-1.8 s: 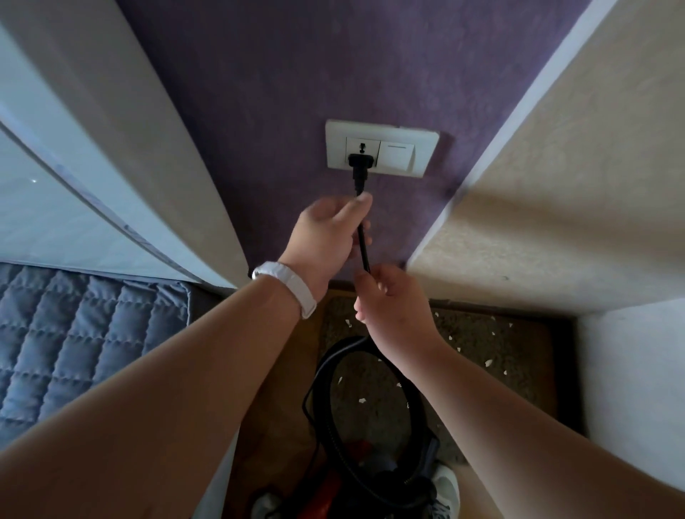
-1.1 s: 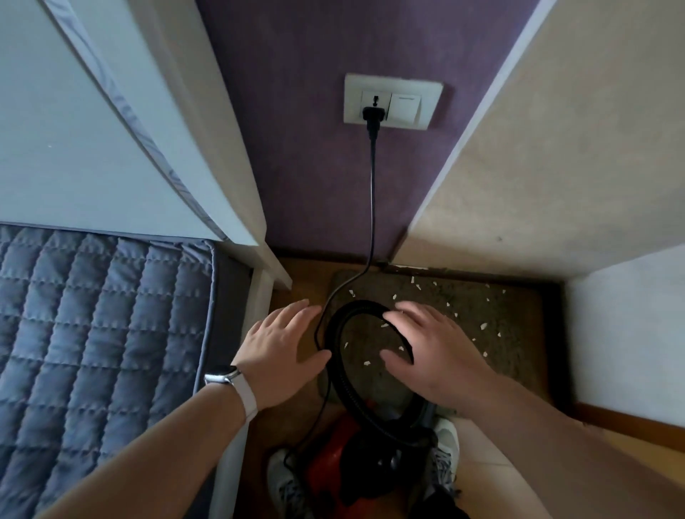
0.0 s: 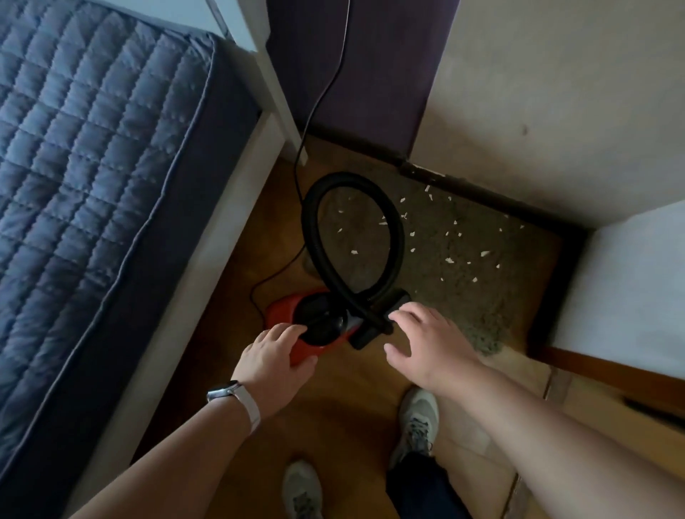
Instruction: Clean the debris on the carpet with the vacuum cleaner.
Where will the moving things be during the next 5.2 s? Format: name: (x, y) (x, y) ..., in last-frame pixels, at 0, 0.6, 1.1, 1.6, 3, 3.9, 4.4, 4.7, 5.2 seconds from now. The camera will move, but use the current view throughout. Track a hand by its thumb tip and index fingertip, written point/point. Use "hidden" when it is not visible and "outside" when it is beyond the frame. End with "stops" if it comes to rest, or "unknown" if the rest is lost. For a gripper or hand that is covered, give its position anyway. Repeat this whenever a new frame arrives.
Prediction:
red and black vacuum cleaner body: (314, 321) (321, 317) (319, 317) (279, 333) (271, 342) stops
black vacuum hose with floor nozzle: (377, 319) (377, 309) (372, 298) (357, 313) (433, 311) (421, 288) (420, 287) (412, 291) (360, 294)
left hand: (316, 352)/(304, 321) (319, 330)/(313, 316) (328, 322)/(314, 317) (283, 336)/(270, 335) (391, 351)/(379, 342) (393, 367)/(387, 351) (360, 375)/(362, 358) (318, 351)/(314, 335) (263, 366)/(256, 347)
right hand: (384, 341)/(387, 312) (361, 329)/(369, 304) (357, 320)/(365, 302) (338, 338)/(335, 324) (420, 336)/(418, 321) (404, 309)/(410, 310) (401, 312)/(409, 313) (390, 317)/(397, 322) (341, 329)/(339, 313)

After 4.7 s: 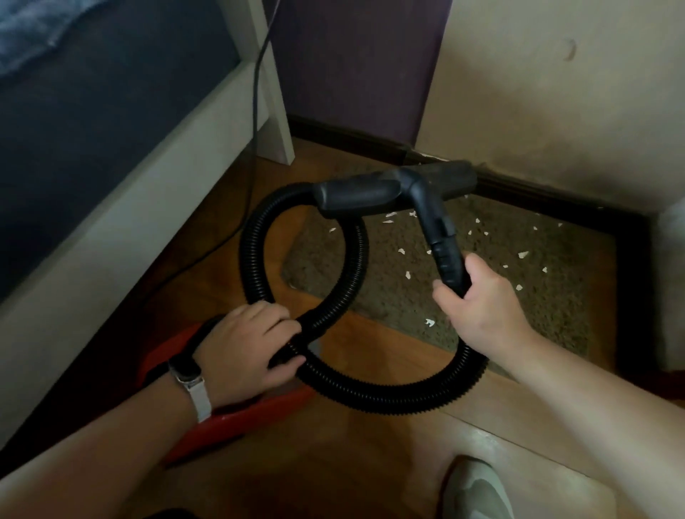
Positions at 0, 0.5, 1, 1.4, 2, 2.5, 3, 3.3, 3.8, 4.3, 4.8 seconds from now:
black vacuum hose with floor nozzle: (452, 270) (357, 281) (297, 290) (282, 292) (295, 293) (371, 255) (542, 255) (571, 271) (572, 188) (539, 241) (524, 228)
left hand: (302, 357)/(296, 331) (190, 383)/(187, 360) (118, 426)/(118, 382) (147, 429)/(134, 383) (161, 422)/(138, 395) (302, 421)/(302, 373) (430, 445)/(403, 414) (483, 432)/(456, 408) (493, 330)/(491, 308) (527, 353)/(521, 341) (490, 332)/(484, 320)
right hand: (434, 282)/(449, 284) (348, 300)/(344, 272) (292, 309)/(281, 280) (284, 315)/(267, 279) (293, 312)/(280, 281) (360, 274)/(364, 262) (518, 264)/(535, 267) (552, 281)/(566, 263) (553, 196)/(560, 194) (528, 254)/(531, 243) (518, 239)/(521, 225)

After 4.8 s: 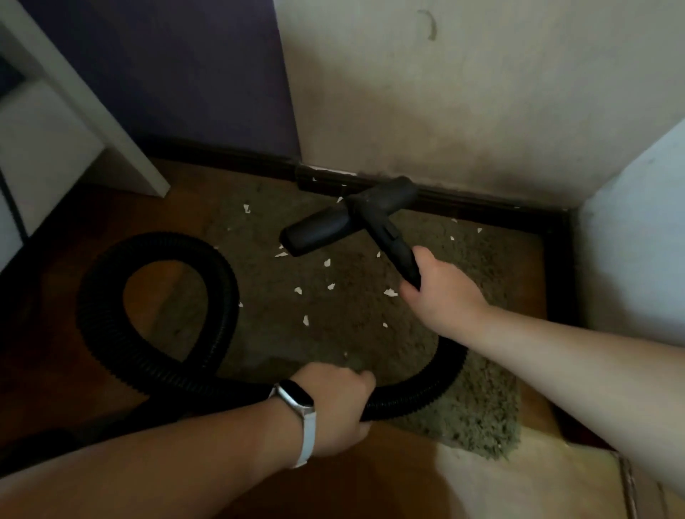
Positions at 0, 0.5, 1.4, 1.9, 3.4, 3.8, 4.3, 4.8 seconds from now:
black vacuum hose with floor nozzle: (405, 265) (284, 265) (247, 274) (242, 276) (242, 285) (261, 300) (227, 320) (186, 344)
left hand: (373, 416)/(368, 397) (237, 394)/(239, 370) (208, 381)/(205, 362) (239, 382)/(230, 369) (248, 395)/(238, 377) (259, 404)/(251, 383) (237, 429)/(228, 407) (205, 460)/(195, 440)
right hand: (400, 280)/(404, 260) (281, 281)/(287, 271) (248, 287)/(259, 278) (248, 290)/(257, 278) (248, 300)/(256, 285) (266, 315)/(273, 299) (233, 336)/(237, 316) (197, 355)/(199, 336)

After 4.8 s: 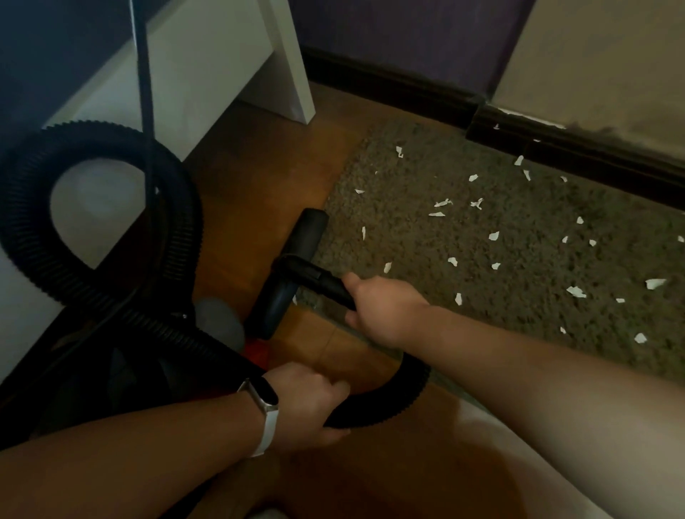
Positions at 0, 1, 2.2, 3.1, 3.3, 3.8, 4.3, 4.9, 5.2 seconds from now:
black vacuum hose with floor nozzle: (337, 291) (358, 293) (432, 293) (435, 290) (417, 293) (424, 279) (398, 285) (406, 276) (445, 266)
left hand: (352, 424)/(337, 397) (382, 403)/(365, 376) (396, 408)/(388, 375) (402, 385)/(378, 363) (401, 398)/(374, 374) (411, 387)/(384, 366) (406, 397)/(377, 375) (414, 393)/(387, 368) (420, 378)/(393, 353)
right hand: (348, 307)/(348, 286) (366, 306)/(359, 280) (422, 305)/(435, 299) (429, 303)/(434, 295) (412, 306)/(415, 294) (419, 291)/(426, 279) (397, 295)/(400, 280) (405, 286)/(409, 271) (440, 275)/(445, 265)

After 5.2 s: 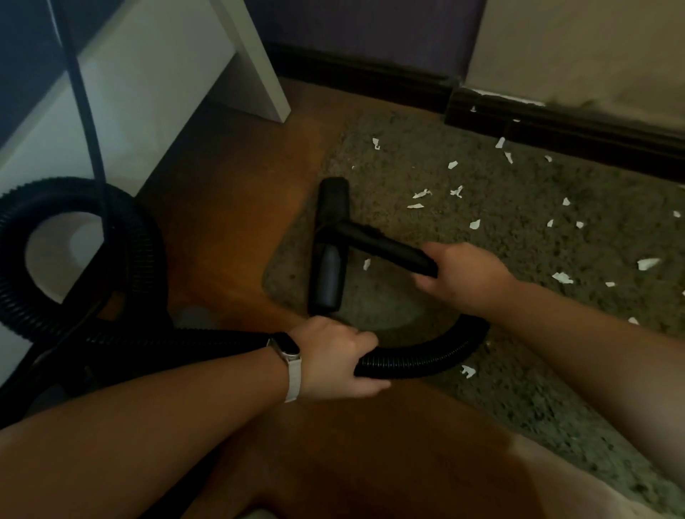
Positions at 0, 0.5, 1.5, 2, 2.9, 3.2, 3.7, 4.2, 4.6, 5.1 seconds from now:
black vacuum hose with floor nozzle: (415, 261) (399, 230) (453, 290) (462, 277) (477, 275) (464, 231) (435, 174) (482, 228) (428, 197) (447, 223)
left hand: (390, 379)/(366, 353) (380, 362)/(361, 336) (393, 384)/(380, 350) (408, 365)/(393, 337) (392, 363)/(383, 337) (387, 330)/(375, 308) (383, 282)/(373, 269) (397, 322)/(386, 301) (373, 310)/(363, 291) (382, 322)/(367, 302)
right hand: (412, 271)/(419, 260) (401, 241)/(414, 233) (448, 302)/(458, 290) (456, 287)/(469, 279) (460, 283)/(470, 292) (449, 239)/(459, 250) (425, 185)/(436, 197) (466, 236)/(475, 248) (417, 207)/(427, 214) (434, 233)/(443, 238)

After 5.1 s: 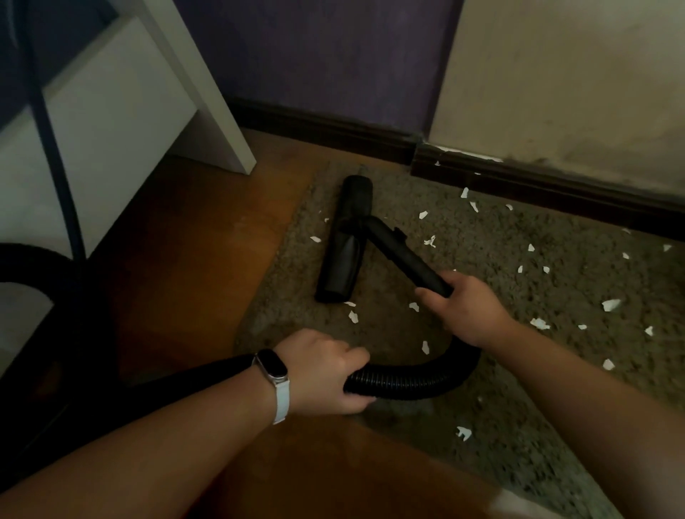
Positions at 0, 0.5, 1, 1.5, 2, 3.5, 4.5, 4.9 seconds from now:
black vacuum hose with floor nozzle: (430, 280) (412, 265) (393, 257) (412, 276) (420, 273) (390, 233) (477, 279) (465, 266)
left hand: (375, 395)/(356, 371) (373, 388)/(355, 366) (363, 387)/(345, 365) (366, 391)/(350, 368) (367, 398)/(350, 374) (365, 365)/(346, 348) (403, 395)/(388, 368) (397, 383)/(384, 356)
right hand: (417, 288)/(425, 292) (404, 274)/(414, 276) (384, 267)/(393, 269) (401, 285)/(412, 288) (407, 281)/(416, 282) (385, 243)/(396, 242) (463, 285)/(475, 292) (450, 273)/(462, 279)

